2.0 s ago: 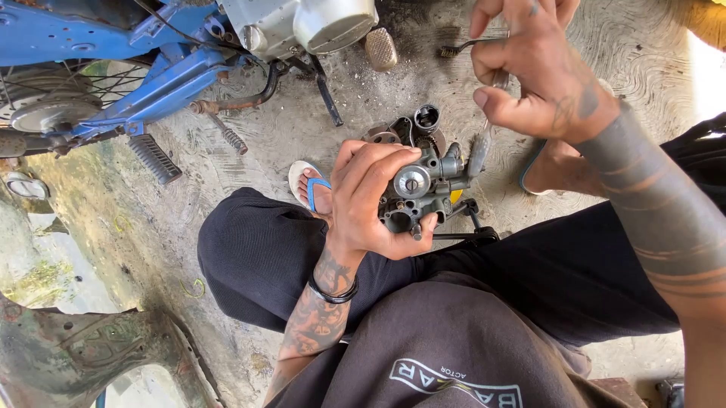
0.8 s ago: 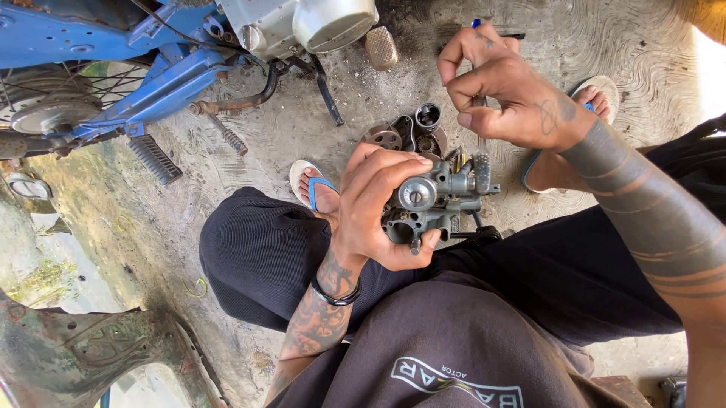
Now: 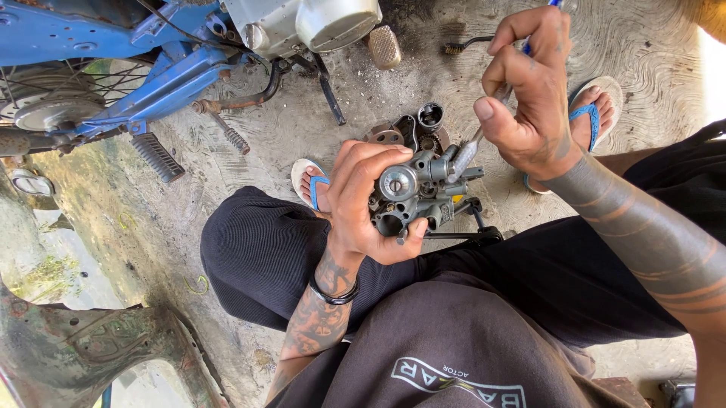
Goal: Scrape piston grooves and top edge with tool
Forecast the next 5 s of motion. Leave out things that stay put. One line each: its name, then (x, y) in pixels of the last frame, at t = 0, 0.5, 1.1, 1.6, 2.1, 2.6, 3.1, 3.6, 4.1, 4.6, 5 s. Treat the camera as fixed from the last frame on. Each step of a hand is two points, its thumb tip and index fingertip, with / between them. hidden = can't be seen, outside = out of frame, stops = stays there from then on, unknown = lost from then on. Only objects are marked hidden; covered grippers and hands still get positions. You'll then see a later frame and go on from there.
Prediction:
grey metal carburetor: (416, 190) (425, 199) (433, 204) (391, 165) (402, 158) (432, 157) (440, 149) (438, 159) (403, 164) (364, 170) (389, 166)
blue-handled toothbrush: (504, 93) (513, 89) (496, 103) (520, 90) (467, 148) (500, 142) (513, 128) (473, 160) (532, 98) (497, 144) (471, 142)
left hand: (424, 222)/(407, 157) (432, 232)/(420, 164) (440, 234)/(430, 171) (414, 192)/(358, 155) (432, 205)/(392, 168) (448, 209)/(427, 176) (386, 180)/(438, 79) (420, 151)/(432, 106) (373, 181)/(421, 119) (352, 204)/(374, 98) (382, 200)/(401, 101)
right hand: (485, 101)/(493, 97) (494, 97)/(506, 98) (474, 126)/(495, 119) (516, 87)/(496, 121) (420, 205)/(460, 164) (434, 208)/(477, 156) (449, 211)/(503, 143) (428, 246)/(466, 157) (542, 138)/(519, 138) (504, 155)/(488, 118) (485, 155)/(464, 125)

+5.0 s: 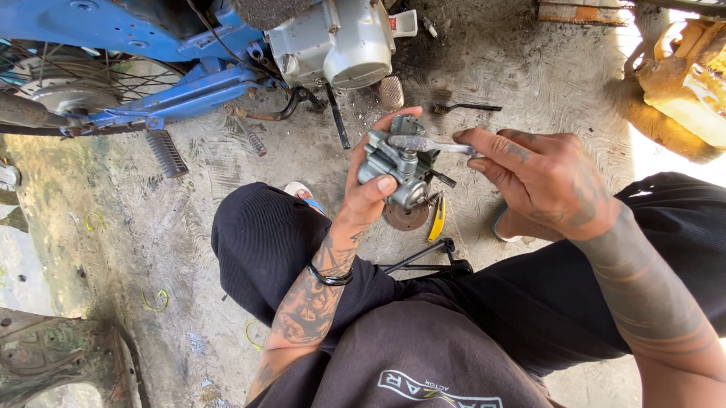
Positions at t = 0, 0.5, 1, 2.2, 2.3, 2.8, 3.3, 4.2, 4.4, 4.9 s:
grey metal carburetor: (399, 160) (395, 160) (396, 160) (404, 157) (403, 158) (400, 161) (394, 165) (389, 183) (394, 196) (417, 198)
blue-handled toothbrush: (467, 150) (477, 153) (478, 147) (505, 138) (523, 114) (498, 139) (517, 138) (509, 148) (539, 128) (529, 151)
left hand: (393, 183)/(414, 113) (380, 177)/(410, 115) (383, 173)/(411, 116) (386, 161)/(414, 131) (382, 162)/(416, 136) (373, 160)/(416, 135) (359, 164)/(410, 132) (354, 191)/(425, 144) (356, 202)/(432, 150) (411, 217)/(444, 158)
right hand: (477, 161)/(463, 134) (480, 161)/(474, 132) (474, 164)/(460, 139) (495, 147)/(476, 126) (513, 122)/(500, 106) (488, 152)/(476, 141) (495, 153)/(512, 134) (494, 156)/(517, 147) (525, 134)/(547, 120) (462, 151)/(524, 162)

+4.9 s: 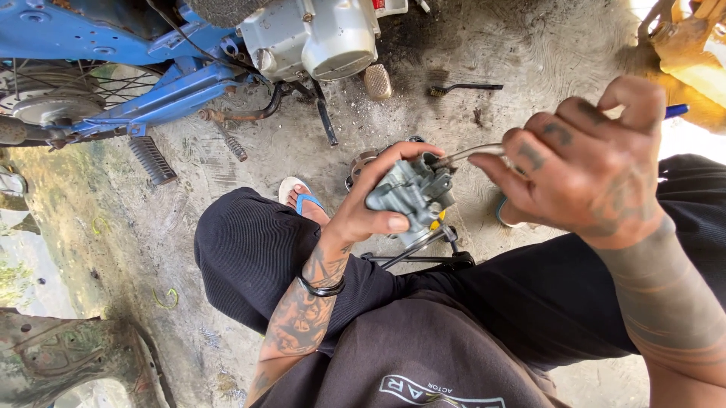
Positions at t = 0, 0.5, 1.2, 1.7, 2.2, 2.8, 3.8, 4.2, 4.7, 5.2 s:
grey metal carburetor: (411, 198) (418, 202) (390, 217) (402, 204) (418, 206) (411, 194) (389, 165) (364, 151) (383, 154) (364, 139)
blue-handled toothbrush: (533, 143) (570, 123) (541, 149) (562, 132) (530, 143) (552, 126) (488, 129) (483, 152) (427, 176) (420, 189)
left hand: (403, 221)/(440, 152) (425, 238)/(438, 155) (357, 203)/(435, 181) (372, 172)/(441, 175) (398, 179)/(437, 188) (390, 167)/(443, 172) (351, 153)/(401, 149) (324, 142)/(388, 145) (349, 147)/(371, 143) (329, 130)/(369, 132)
right hand: (459, 145)/(528, 155) (536, 130)/(554, 120) (494, 177)/(476, 179) (536, 161)/(510, 150) (475, 165)/(467, 176) (482, 138)/(505, 156) (482, 141)/(493, 140) (471, 161)/(472, 161) (427, 184)/(428, 185) (424, 198)/(429, 198)

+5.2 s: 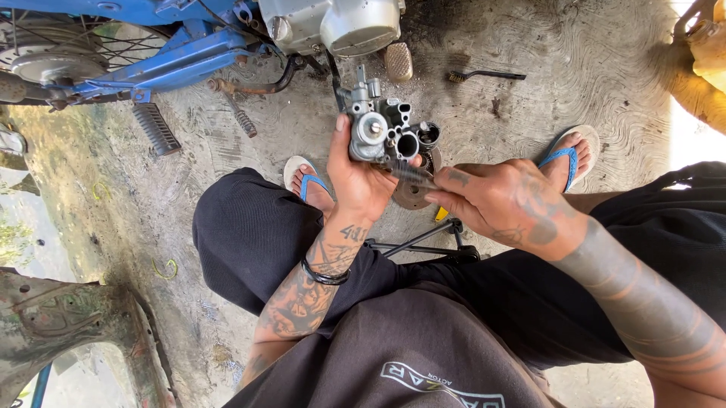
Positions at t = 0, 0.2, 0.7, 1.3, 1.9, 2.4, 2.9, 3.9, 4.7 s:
grey metal carburetor: (378, 125) (391, 122) (410, 127) (423, 142) (450, 151) (485, 156) (492, 152) hidden hidden
blue-handled toothbrush: (433, 181) (437, 165) (573, 92) (524, 111) (486, 129) (501, 128) (533, 166) (461, 105) (486, 127)
metal piston: (428, 134) (428, 134) (428, 134) (428, 134) (428, 134) (428, 134) (428, 134) (444, 114) (417, 143)
left hand: (341, 112)/(383, 117) (352, 101)/(401, 109) (380, 108)/(415, 111) (406, 134)/(419, 130) (437, 153)/(433, 141) (460, 184)/(455, 167) (452, 211)/(447, 190) (464, 216)/(453, 191) (440, 151)/(450, 150)
right hand: (437, 191)/(442, 192) (434, 173)/(442, 170) (490, 121)/(504, 124) (468, 146)/(478, 139) (442, 160)/(473, 136) (472, 159)/(503, 145) (483, 174)/(508, 153) (452, 124)/(461, 107) (439, 152)/(477, 147)

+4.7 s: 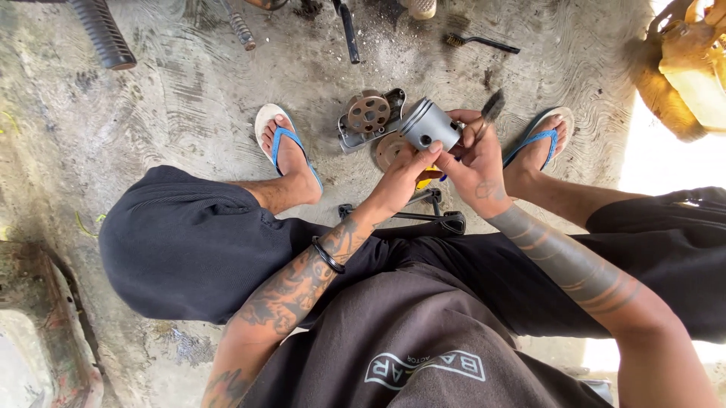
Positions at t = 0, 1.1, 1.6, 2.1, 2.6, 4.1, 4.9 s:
blue-handled toothbrush: (479, 127) (491, 173) (499, 139) (487, 150) (505, 135) (495, 122) (515, 114)
metal piston: (431, 127) (455, 108) (455, 111) (446, 107) (458, 110) (470, 110) (474, 113)
left hand: (436, 144)/(441, 145) (429, 156)/(411, 107) (424, 159)/(409, 116) (427, 155)/(412, 113) (436, 162)/(430, 121) (437, 169)/(433, 126) (450, 177)/(433, 129)
right hand: (431, 147)/(467, 146) (446, 177)/(452, 175) (456, 140)/(469, 147) (447, 151)/(467, 165) (456, 135)/(491, 158) (429, 168)/(458, 155) (460, 158)/(481, 154)

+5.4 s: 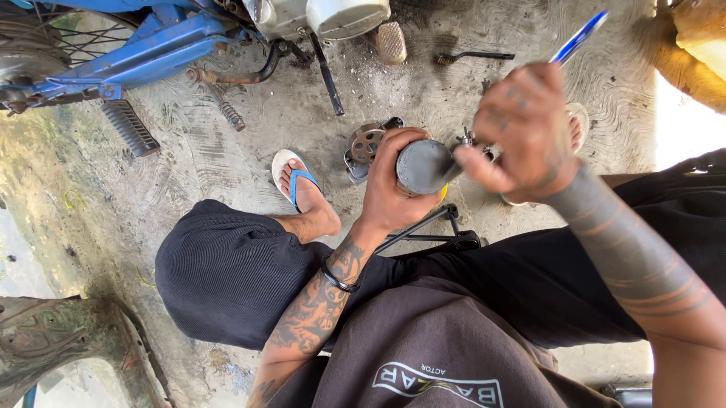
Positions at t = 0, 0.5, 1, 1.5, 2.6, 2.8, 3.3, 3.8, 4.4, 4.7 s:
blue-handled toothbrush: (522, 97) (488, 124) (519, 88) (532, 78) (513, 95) (495, 106) (489, 125) (510, 96) (498, 115) (507, 100)
metal piston: (423, 167) (423, 169) (430, 170) (433, 170) (436, 176) (428, 177) (430, 174) (446, 178) (435, 178) (445, 181)
left hand: (437, 187)/(423, 138) (443, 185)/(429, 139) (441, 187)/(429, 140) (443, 190)/(433, 142) (445, 191)/(437, 144) (449, 190)/(437, 146) (451, 188)/(441, 147) (463, 190)/(448, 147) (456, 190)/(443, 148) (452, 192)/(445, 151)
right hand: (466, 155)/(493, 143) (433, 190)/(459, 167) (465, 147)/(491, 136) (478, 129)/(502, 116) (459, 143)/(485, 138) (441, 170)/(463, 157) (427, 196)/(449, 174) (459, 141)/(482, 138) (438, 184)/(463, 160) (457, 142)/(477, 138)

